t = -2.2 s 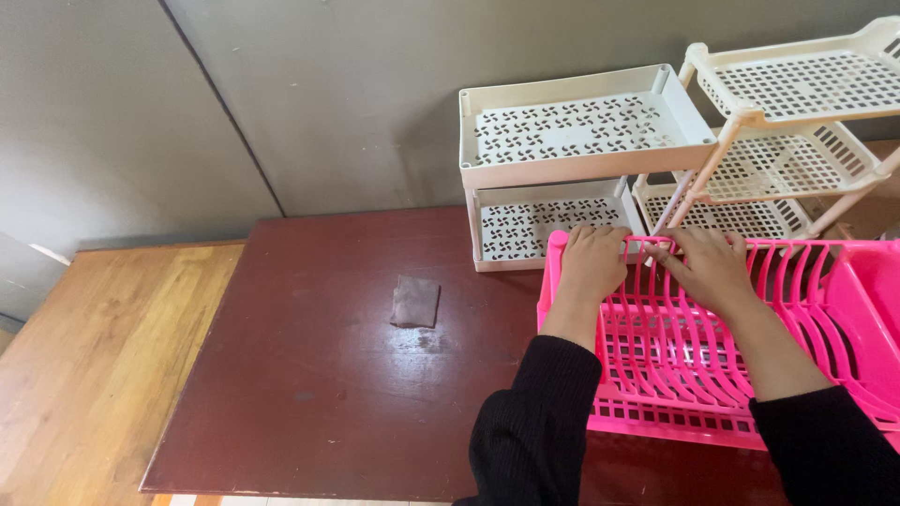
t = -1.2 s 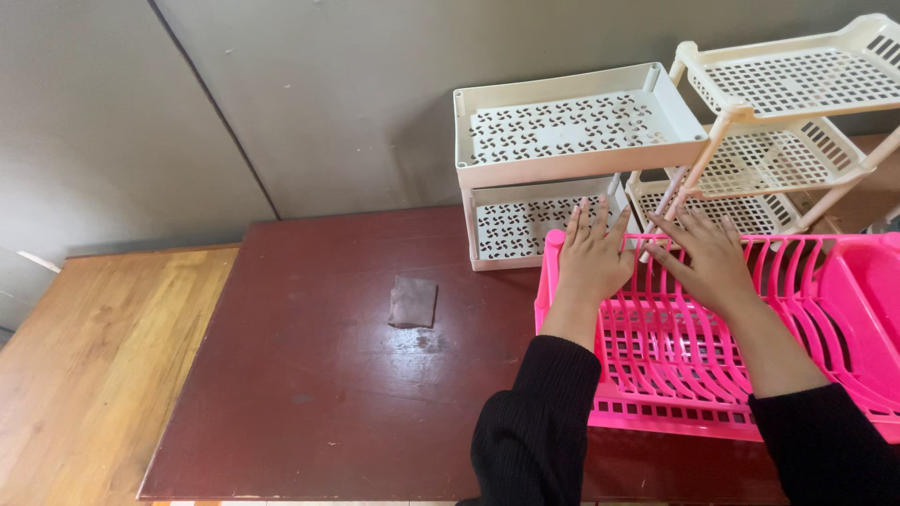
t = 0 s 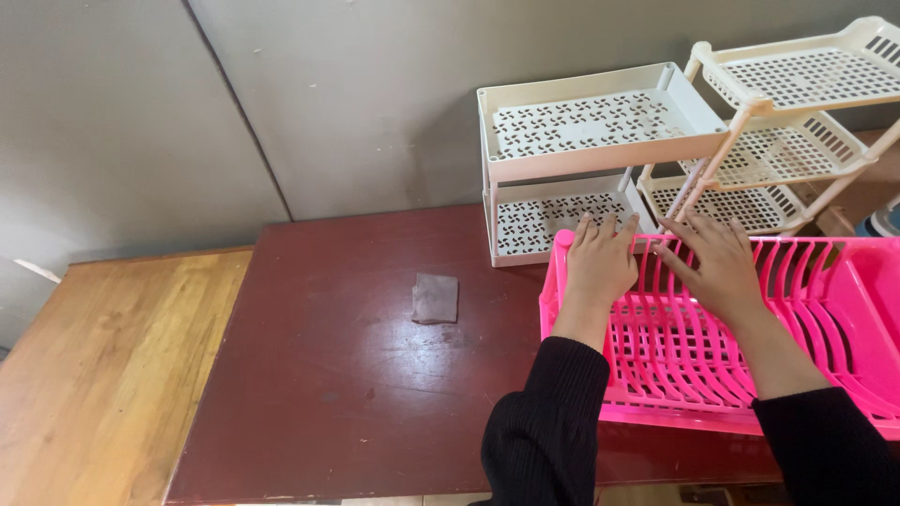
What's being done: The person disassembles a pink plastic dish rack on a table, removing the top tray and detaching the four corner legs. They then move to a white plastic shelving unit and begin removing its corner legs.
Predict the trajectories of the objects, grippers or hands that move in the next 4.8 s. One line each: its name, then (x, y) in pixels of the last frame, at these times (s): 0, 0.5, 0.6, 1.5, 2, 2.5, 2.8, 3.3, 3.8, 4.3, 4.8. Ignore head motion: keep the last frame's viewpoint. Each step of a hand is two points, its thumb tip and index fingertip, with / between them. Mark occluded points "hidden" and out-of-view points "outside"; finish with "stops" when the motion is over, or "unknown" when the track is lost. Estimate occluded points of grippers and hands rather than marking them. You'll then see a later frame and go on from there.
pink plastic dish rack: (734, 333) (734, 333) (734, 333) (734, 333) (734, 333) (734, 333) (640, 344) (657, 347) (637, 330) (636, 328) (641, 322)
left hand: (628, 252)/(634, 215) (561, 252)/(564, 221) (554, 253)/(556, 219) (537, 248)/(538, 223) (523, 247)/(512, 229) (491, 244)/(453, 235) (484, 245)/(479, 259) (477, 258)/(452, 261) (475, 249)/(453, 250) (478, 239)/(457, 240) (480, 235)/(461, 240)
right hand: (660, 253)/(667, 218) (588, 253)/(589, 219) (579, 252)/(581, 219) (557, 254)/(558, 223) (610, 236)/(630, 229) (630, 233)/(683, 220) (651, 245)/(718, 234) (703, 265)/(802, 239) (762, 244)/(780, 238) (749, 240)/(766, 229) (749, 238)/(763, 229)

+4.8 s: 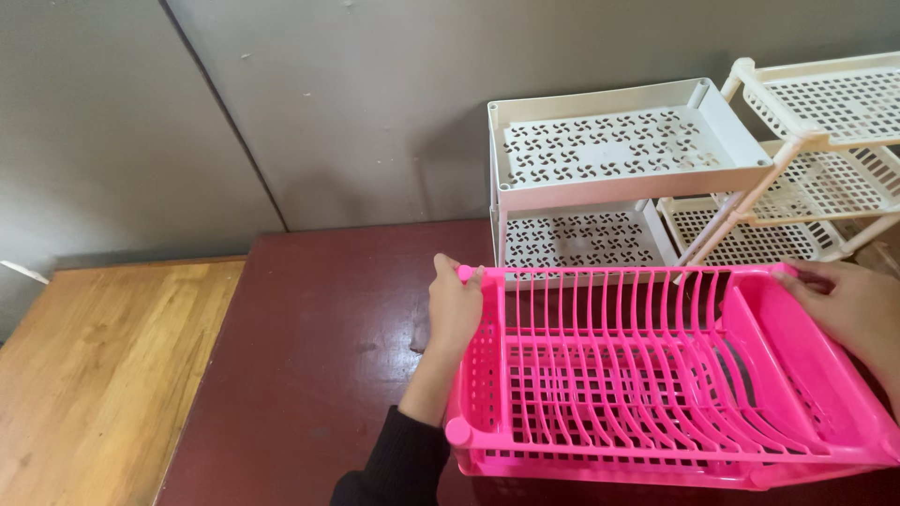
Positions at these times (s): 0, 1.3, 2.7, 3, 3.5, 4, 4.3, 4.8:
pink plastic dish rack: (654, 372) (666, 383) (669, 387) stops
round pink corner cap: (787, 270) (798, 285) (802, 285) (805, 289) (804, 289) (809, 290) (807, 290) (773, 320)
left hand: (478, 268)/(457, 272) (622, 303)/(610, 272) (634, 305)/(618, 279) stops
right hand: (778, 280)/(793, 269) (791, 292)/(797, 277) (792, 290)/(797, 280) (793, 294)/(808, 283) (798, 294)/(814, 284) (799, 295)/(799, 278) (811, 277)/(829, 290) (758, 338)/(754, 314)

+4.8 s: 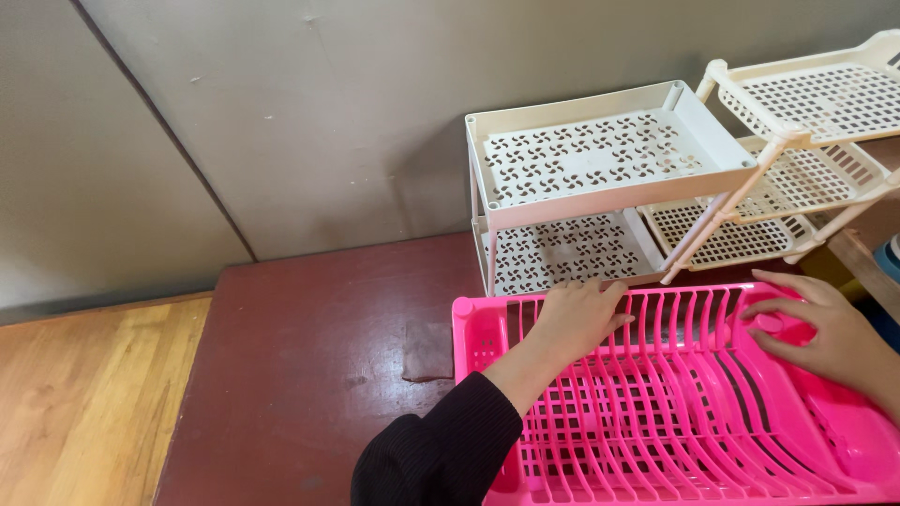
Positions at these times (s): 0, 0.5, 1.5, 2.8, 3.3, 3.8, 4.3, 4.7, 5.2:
pink plastic dish rack: (664, 396) (675, 394) (675, 396) (653, 395) (676, 407) (700, 445) (736, 473) (708, 450) (713, 454)
round pink corner cap: (768, 322) (789, 314) hidden hidden hidden hidden hidden hidden hidden
round pink corner cap: outside outside outside hidden hidden hidden outside outside (898, 459)
left hand: (631, 320)/(615, 290) (623, 319)/(613, 291) (586, 277)/(568, 295) (646, 354)/(665, 304) (712, 388)/(685, 311) (747, 427)/(713, 352) (736, 425)/(707, 350) stops
right hand: (755, 340)/(748, 317) (769, 329)/(771, 305) (759, 335)/(755, 312) (899, 457)/(813, 401) (859, 432)/outside (853, 413)/(894, 449) (887, 476)/(890, 431) (886, 470)/(869, 423) (875, 459)/(865, 420)

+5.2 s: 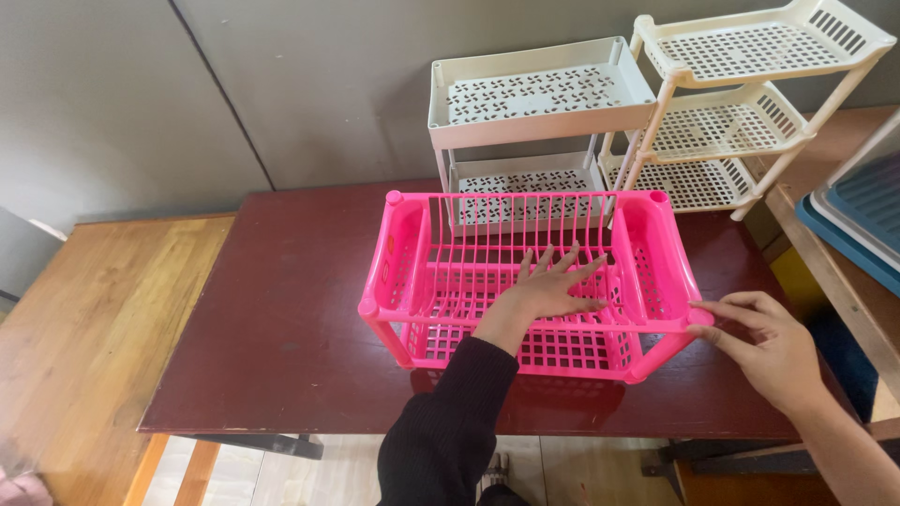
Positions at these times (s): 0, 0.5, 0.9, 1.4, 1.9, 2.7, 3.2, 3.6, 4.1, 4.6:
pink plastic dish rack: (529, 281) (526, 275) (526, 275) (526, 275) (526, 275) (522, 273) (529, 273) (606, 266) (601, 253) (604, 260)
round pink corner cap: (700, 318) (727, 291) (724, 273) hidden hidden hidden hidden hidden hidden hidden
left hand: (608, 308)/(604, 253) (650, 297)/(652, 289) (671, 232)/(675, 237) (744, 218)/(750, 214) (723, 265)/(725, 237) (677, 314)/(651, 284) (667, 340)/(680, 295) (491, 210)/(496, 183) (500, 197)/(487, 190) (509, 198)/(493, 202)
right hand: (699, 329)/(700, 302) (730, 305)/(721, 278) (728, 285)/(725, 261) (740, 235)/(709, 226) (804, 294)/(800, 286) (779, 266)/(765, 266) (683, 267)/(699, 243) (782, 273)/(793, 254) (656, 229)/(673, 196) (603, 255)/(612, 224)

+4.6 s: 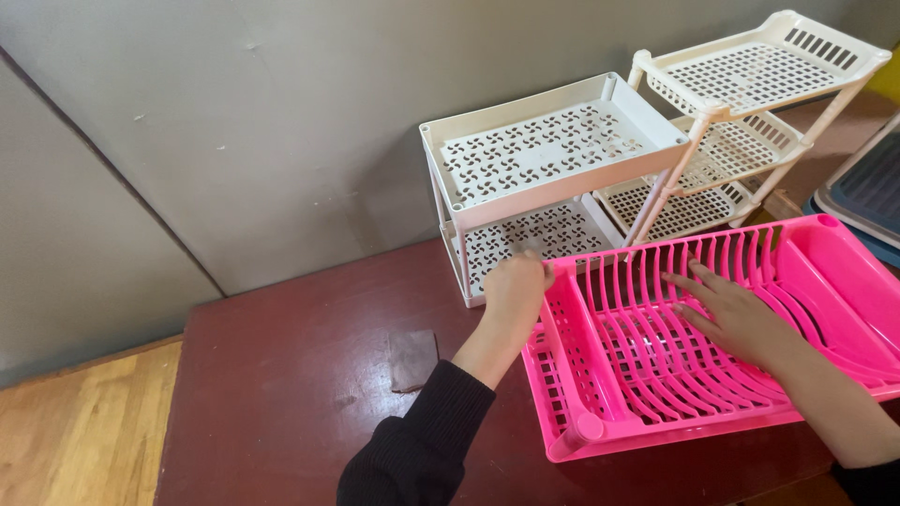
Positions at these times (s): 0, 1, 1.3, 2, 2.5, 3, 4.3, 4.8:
left hand: (550, 266)/(529, 273) (555, 282)/(534, 272) (595, 343)/(573, 298) (606, 413)/(573, 409) (565, 336)/(574, 297) (523, 365)/(546, 359) (544, 331)/(532, 309) (772, 422)/(781, 380)
right hand: (675, 313)/(668, 274) (674, 311)/(668, 276) (673, 314)/(666, 278) (677, 313)/(669, 279) (678, 314)/(668, 281) (717, 416)/(691, 326) (728, 406)/(694, 358) (859, 406)/(883, 386)

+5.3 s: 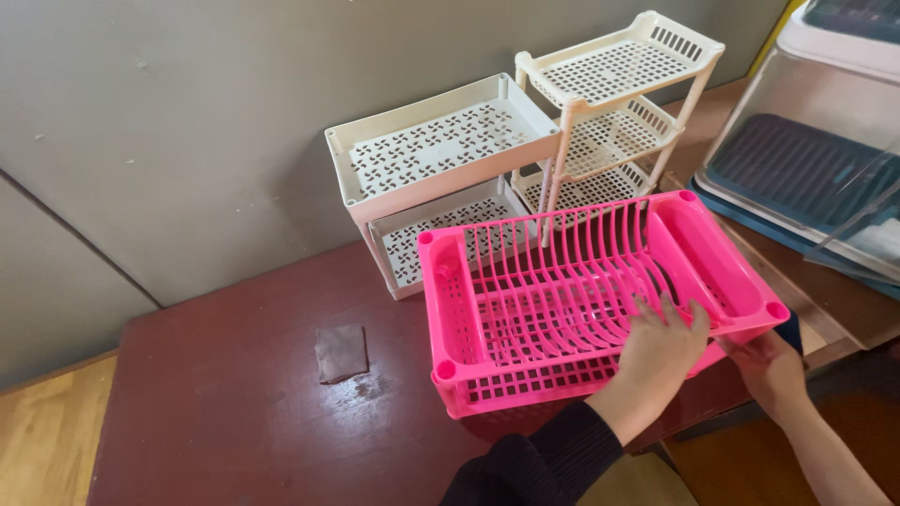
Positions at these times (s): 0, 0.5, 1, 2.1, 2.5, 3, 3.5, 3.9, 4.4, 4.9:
pink plastic dish rack: (584, 298) (588, 291) (575, 302) (565, 325) (567, 327) (573, 327) (571, 327) (569, 329) (582, 330) (571, 320)
left hand: (680, 333)/(687, 295) (702, 337)/(691, 332) (663, 338)/(672, 331) (664, 256)/(644, 234) (663, 237)/(648, 236) (666, 240)/(658, 237) (669, 243)/(658, 239) (668, 249)/(657, 243) (747, 331)/(727, 255) (766, 379)/(769, 345)
right hand: (728, 340)/(730, 321) (710, 313)/(707, 320) (699, 388)/(679, 348) (673, 270)/(669, 246) (678, 272)/(678, 248) (679, 271)/(680, 247) (675, 269)/(671, 242) (672, 265)/(670, 243) (724, 355)/(696, 320) (675, 376)/(681, 353)

